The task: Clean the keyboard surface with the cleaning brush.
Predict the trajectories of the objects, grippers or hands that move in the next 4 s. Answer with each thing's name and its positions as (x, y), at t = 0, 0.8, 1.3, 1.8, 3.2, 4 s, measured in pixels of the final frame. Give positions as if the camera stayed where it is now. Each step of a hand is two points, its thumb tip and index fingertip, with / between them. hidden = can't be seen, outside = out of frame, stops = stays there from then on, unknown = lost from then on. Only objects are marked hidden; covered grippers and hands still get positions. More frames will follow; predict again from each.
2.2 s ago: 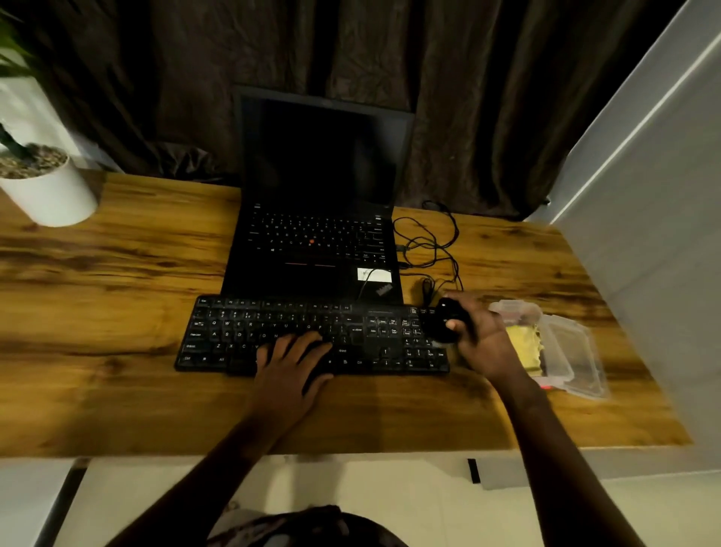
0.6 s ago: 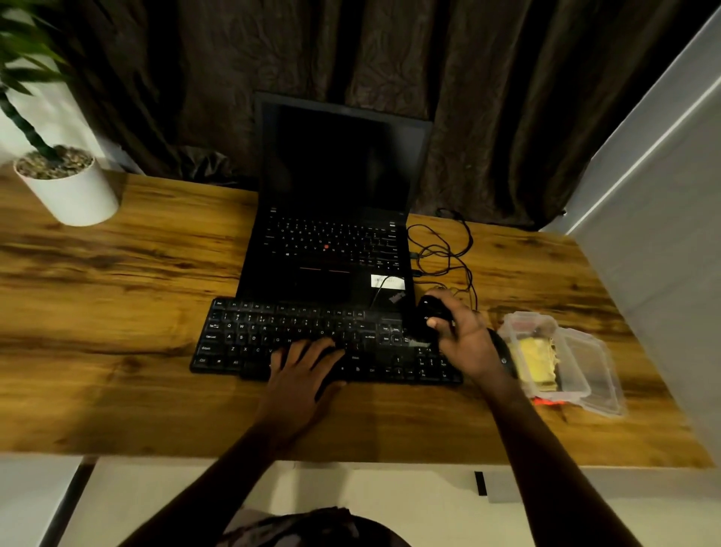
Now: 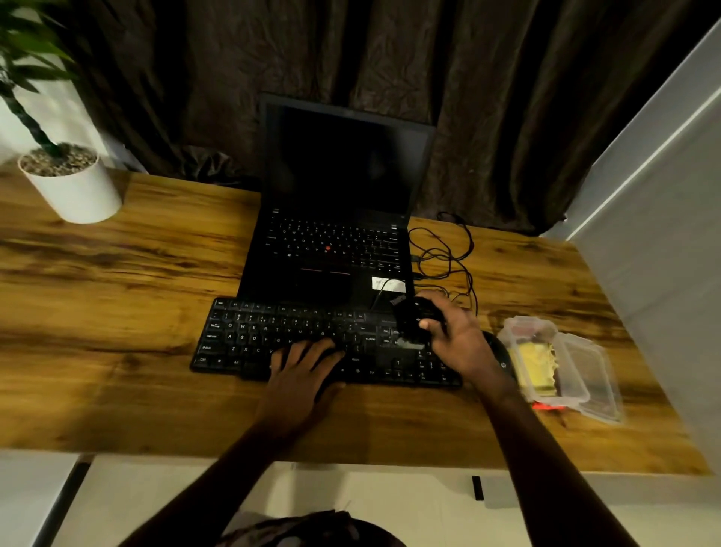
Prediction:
black cleaning brush: (416, 318) (387, 309) (397, 310) (416, 311) (438, 306) (455, 304)
right hand: (423, 322)/(414, 294) (394, 314)/(383, 283) (406, 317)/(395, 284) (426, 316)/(416, 288) (444, 307)/(435, 281) (466, 309)/(456, 278)

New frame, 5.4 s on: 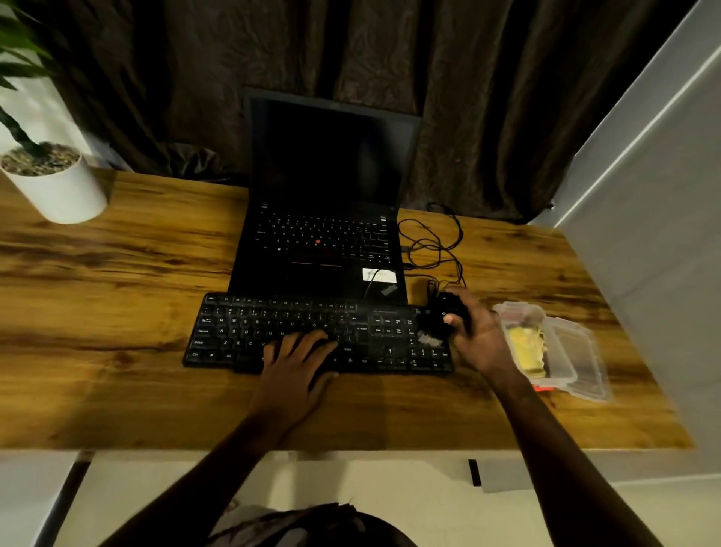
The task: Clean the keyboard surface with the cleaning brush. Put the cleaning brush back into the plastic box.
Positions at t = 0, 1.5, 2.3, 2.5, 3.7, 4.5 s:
black cleaning brush: (440, 317) (436, 345) (314, 335) (299, 328) (238, 316) (371, 332)
left hand: (335, 364)/(329, 345) (333, 370)/(329, 346) (235, 356)/(226, 333) (222, 357)/(219, 336) (208, 345)/(216, 337) (356, 319)/(360, 306)
right hand: (447, 319)/(442, 291) (439, 346)/(437, 316) (326, 334)/(314, 310) (316, 326)/(301, 307) (262, 319)/(267, 293) (371, 348)/(371, 326)

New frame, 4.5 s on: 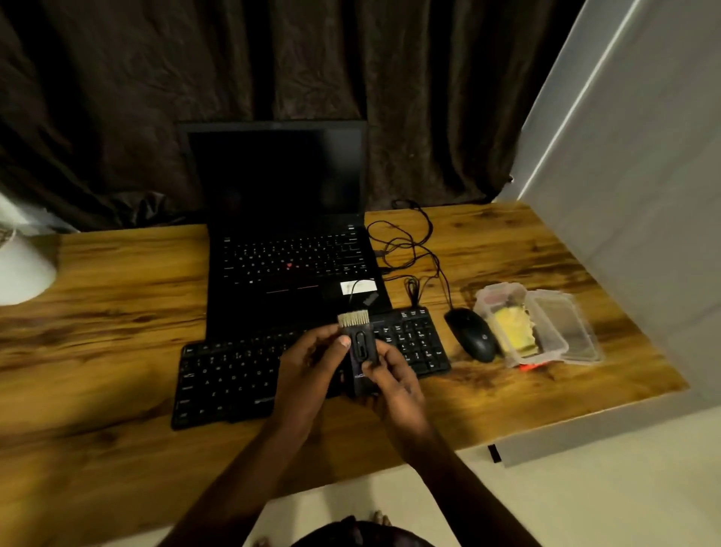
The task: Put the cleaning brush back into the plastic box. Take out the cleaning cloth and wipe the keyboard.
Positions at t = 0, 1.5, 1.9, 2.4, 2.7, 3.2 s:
black cleaning brush: (360, 353) (495, 383) (482, 377) (487, 389) stops
yellow cleaning cloth: (515, 328) (515, 328) (515, 328) (515, 328) (509, 328) (508, 289)
left hand: (344, 342)/(345, 328) (451, 367)/(459, 371) (457, 364)/(470, 368) (504, 342)/(512, 331) (515, 357)/(514, 337) (466, 310)/(470, 305)
right hand: (364, 367)/(360, 344) (475, 399)/(498, 379) (464, 385)/(487, 372) (512, 317)/(505, 295) (508, 323)/(496, 302) (520, 283)/(527, 279)

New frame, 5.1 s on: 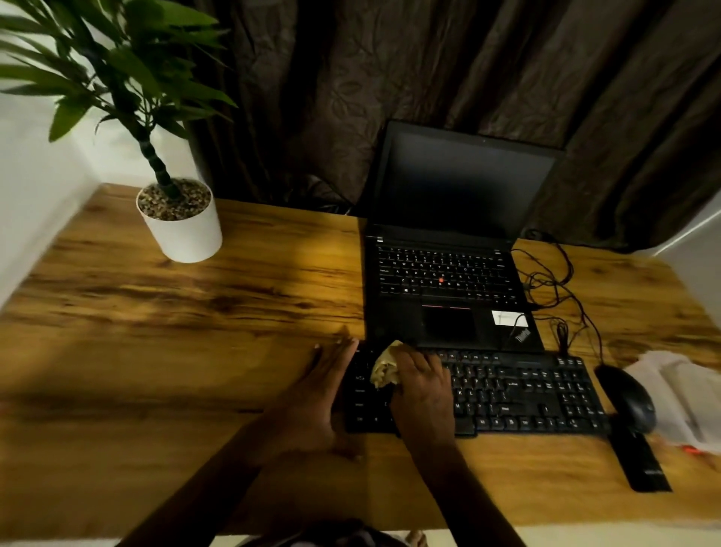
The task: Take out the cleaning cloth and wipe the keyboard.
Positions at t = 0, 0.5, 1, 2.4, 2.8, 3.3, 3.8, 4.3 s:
yellow cleaning cloth: (386, 367) (375, 374) (366, 374) (402, 375) (419, 374) (446, 374) (454, 377) (485, 375)
left hand: (367, 457)/(351, 338) (371, 444)/(349, 335) stops
right hand: (399, 389)/(395, 356) (394, 401)/(376, 358) (389, 390)/(371, 358) (420, 383)/(406, 354) (433, 387)/(422, 356) (459, 391)/(449, 356) (472, 398)/(459, 360) (502, 394)/(491, 358)

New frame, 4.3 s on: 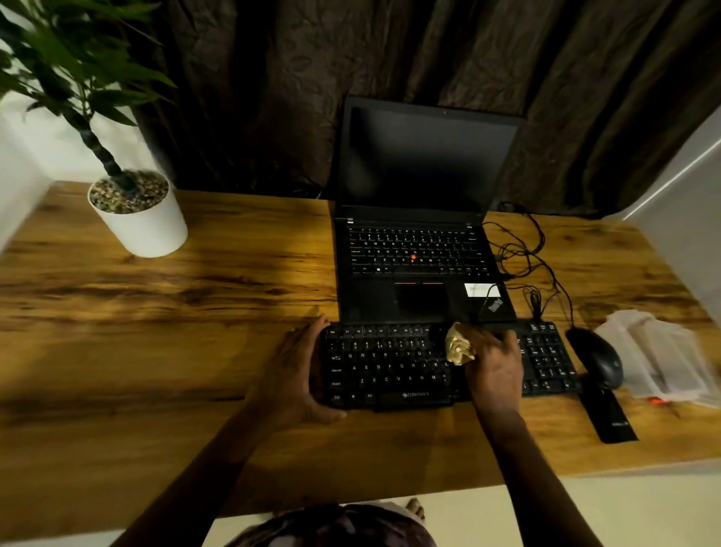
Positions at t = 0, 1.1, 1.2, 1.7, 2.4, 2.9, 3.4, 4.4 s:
yellow cleaning cloth: (458, 346) (461, 354) (472, 355) (462, 357) (476, 358) (459, 354) (413, 360) (378, 362)
right hand: (476, 362)/(463, 329) (479, 378)/(470, 338) (486, 378)/(479, 340) (476, 381)/(468, 343) (486, 385)/(481, 343) (473, 384)/(467, 342) (431, 383)/(423, 346) (398, 380)/(385, 348)

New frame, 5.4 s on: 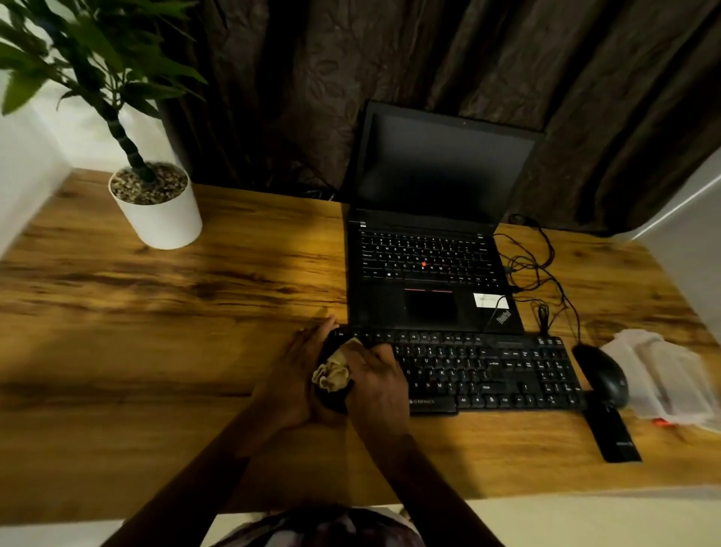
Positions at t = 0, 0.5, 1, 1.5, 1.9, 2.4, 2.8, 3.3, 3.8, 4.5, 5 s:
yellow cleaning cloth: (335, 370) (339, 389) (364, 386) (384, 381) (397, 386) (418, 384) (440, 382) (451, 384) (478, 382) (487, 389) (473, 389)
right hand: (352, 376)/(344, 354) (341, 399)/(345, 370) (377, 386)/(370, 366) (401, 383)/(390, 365) (415, 398)/(405, 367) (433, 398)/(423, 368) (456, 402)/(444, 367) (472, 403)/(457, 370) (495, 402)/(484, 369) (506, 417)/(495, 378) (488, 414)/(482, 377)

